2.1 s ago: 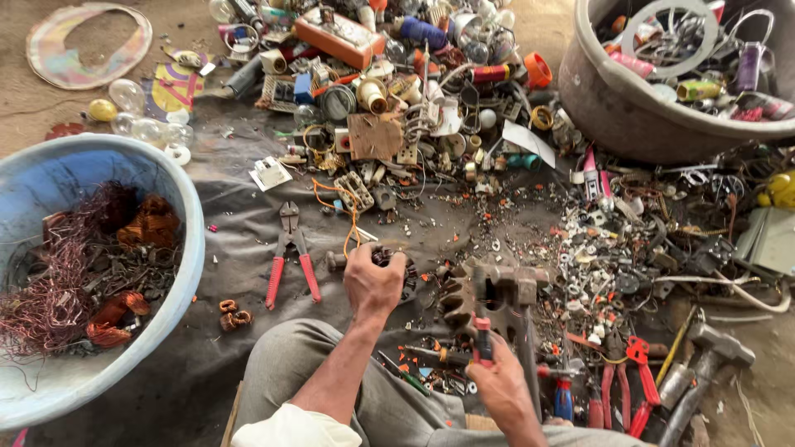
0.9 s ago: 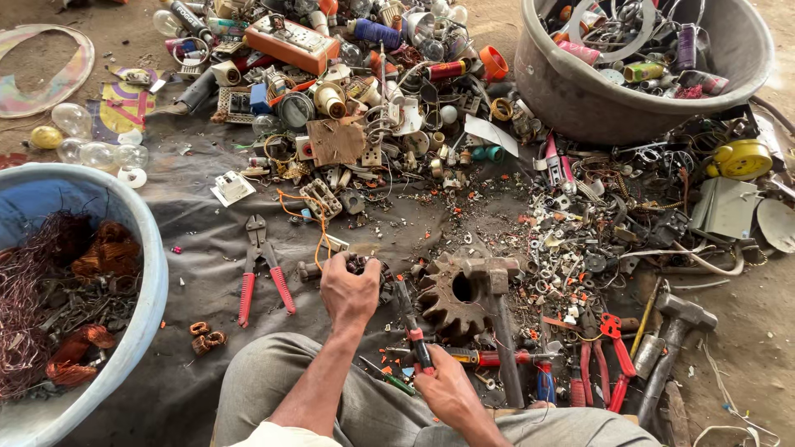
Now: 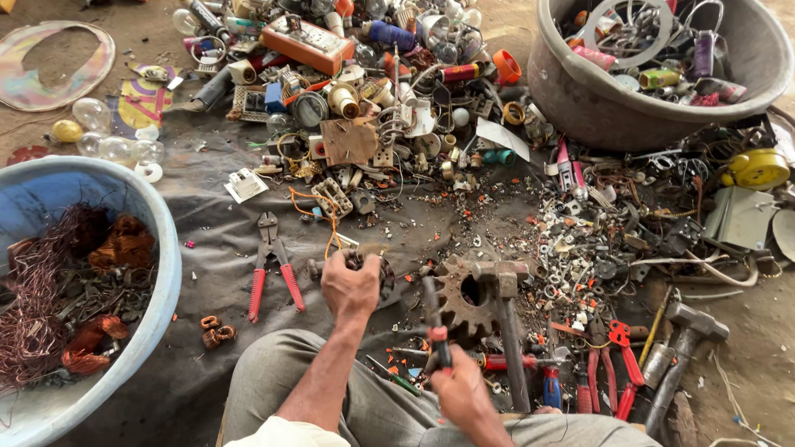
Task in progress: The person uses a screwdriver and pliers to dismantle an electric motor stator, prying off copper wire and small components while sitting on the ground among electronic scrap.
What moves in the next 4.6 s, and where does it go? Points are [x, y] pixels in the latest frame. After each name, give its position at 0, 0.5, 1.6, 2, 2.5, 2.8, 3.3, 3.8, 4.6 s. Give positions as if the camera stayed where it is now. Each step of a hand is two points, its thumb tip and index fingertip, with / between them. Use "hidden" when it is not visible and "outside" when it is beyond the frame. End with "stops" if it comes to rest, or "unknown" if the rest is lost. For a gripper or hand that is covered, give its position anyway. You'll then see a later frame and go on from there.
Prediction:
round motor stator with copper windings: [363, 269] [365, 271] [363, 272] [367, 274] [363, 280] [384, 290] [354, 273] [367, 279] [357, 271]
pliers with red and black handles: [437, 333] [446, 333] [438, 323] [420, 325] [424, 329] [433, 319] [438, 326] [443, 331] [445, 339]
left hand: [367, 256]/[356, 255] [373, 260]/[360, 260] [369, 260]/[355, 260] [378, 267]/[364, 264] [358, 256]/[354, 257] [387, 277]/[384, 277] [351, 254]/[349, 253] [378, 270]/[361, 261] [358, 259]/[345, 253]
right hand: [436, 372]/[431, 367] [444, 375]/[436, 362] [448, 368]/[441, 333] [427, 363]/[427, 359] [430, 370]/[429, 365] [433, 358]/[429, 352] stops

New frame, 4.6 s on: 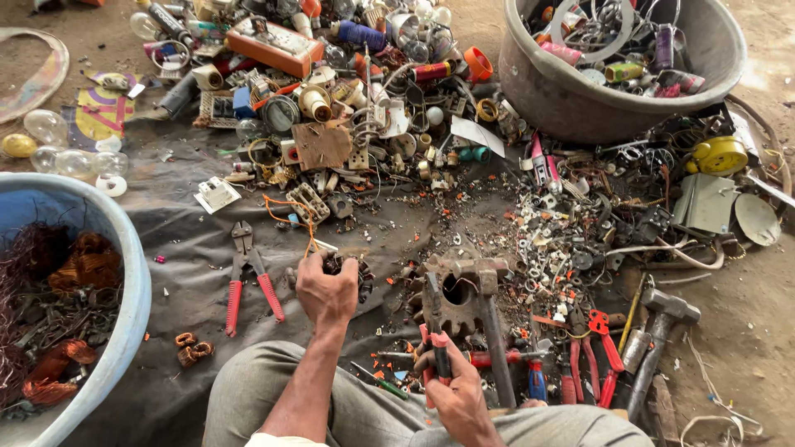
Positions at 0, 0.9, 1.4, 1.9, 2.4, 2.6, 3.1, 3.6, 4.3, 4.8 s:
round motor stator with copper windings: [344, 273] [348, 276] [349, 278] [349, 273] [372, 292] [335, 268] [369, 278] [333, 267] [332, 268] [348, 274]
pliers with red and black handles: [436, 338] [406, 325] [405, 325] [396, 336] [430, 319] [421, 337] [457, 315] [463, 314] [484, 303] [425, 325]
left hand: [345, 261]/[331, 255] [350, 264]/[335, 260] [354, 266]/[339, 263] [362, 264]/[342, 253] [378, 272]/[374, 265] [347, 257]/[333, 252] [371, 266]/[380, 266] [340, 251]/[330, 253] [339, 247]/[331, 253] [353, 248]/[340, 257]
right hand: [433, 381]/[420, 357] [409, 365]/[415, 326] [409, 359]/[416, 334] [405, 382]/[396, 359] [424, 362]/[422, 354] [426, 385]/[419, 368] [443, 361]/[447, 343] [450, 354]/[451, 345] [461, 336]/[465, 320] [420, 371]/[419, 359]

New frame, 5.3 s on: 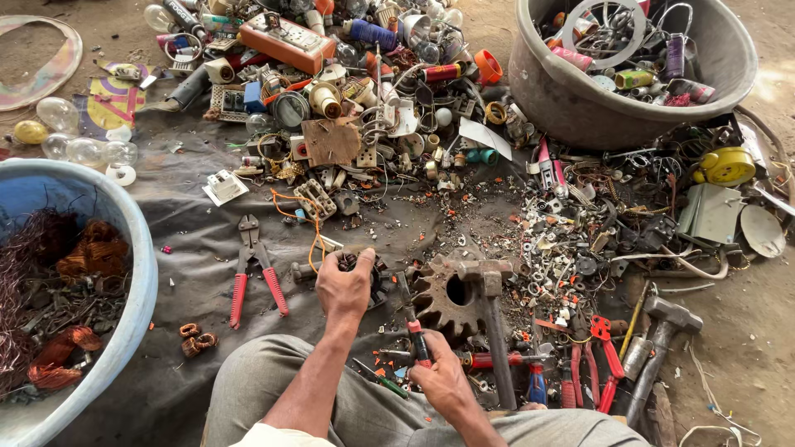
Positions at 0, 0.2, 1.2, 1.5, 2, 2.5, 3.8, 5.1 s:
round motor stator with copper windings: [358, 272] [357, 272] [344, 265] [356, 275] [339, 257] [359, 273] [376, 284] [368, 281]
pliers with red and black handles: [414, 325] [413, 324] [423, 334] [440, 317] [474, 312] [438, 321] [436, 307] [481, 300]
left hand: [369, 251]/[353, 257] [372, 253]/[353, 258] [359, 251]/[348, 254] [373, 267]/[359, 267] [356, 247]/[334, 247] [373, 251]/[351, 253] [386, 271]/[375, 271] [390, 280]/[362, 266]
right hand: [416, 372]/[413, 343] [416, 367]/[411, 349] [419, 364]/[420, 361] [429, 350]/[430, 345] [455, 347]/[456, 332] [426, 362]/[427, 346] [428, 346]/[427, 336] [458, 332]/[462, 316]

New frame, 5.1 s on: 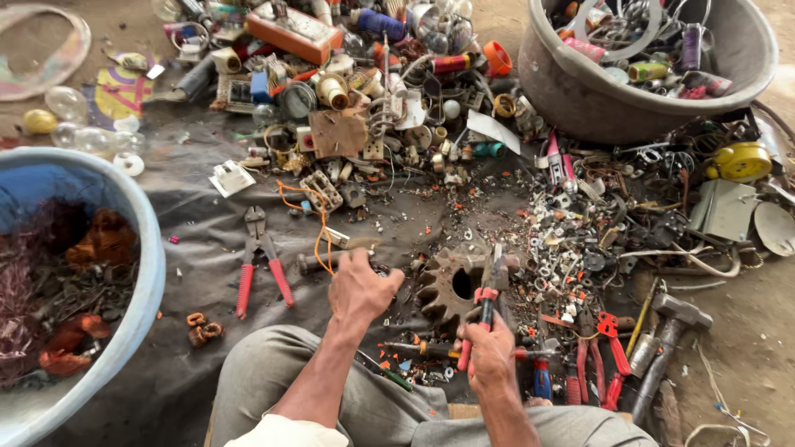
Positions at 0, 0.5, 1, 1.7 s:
pliers with red and black handles: [487, 296] [428, 325] [424, 318] [425, 326]
left hand: [395, 275]/[367, 260] [390, 260]/[365, 250] [394, 267]/[373, 259] [379, 263]/[358, 259]
right hand: [463, 327]/[467, 312] [435, 368]/[434, 352] [430, 359]/[434, 353] [432, 369]/[428, 359]

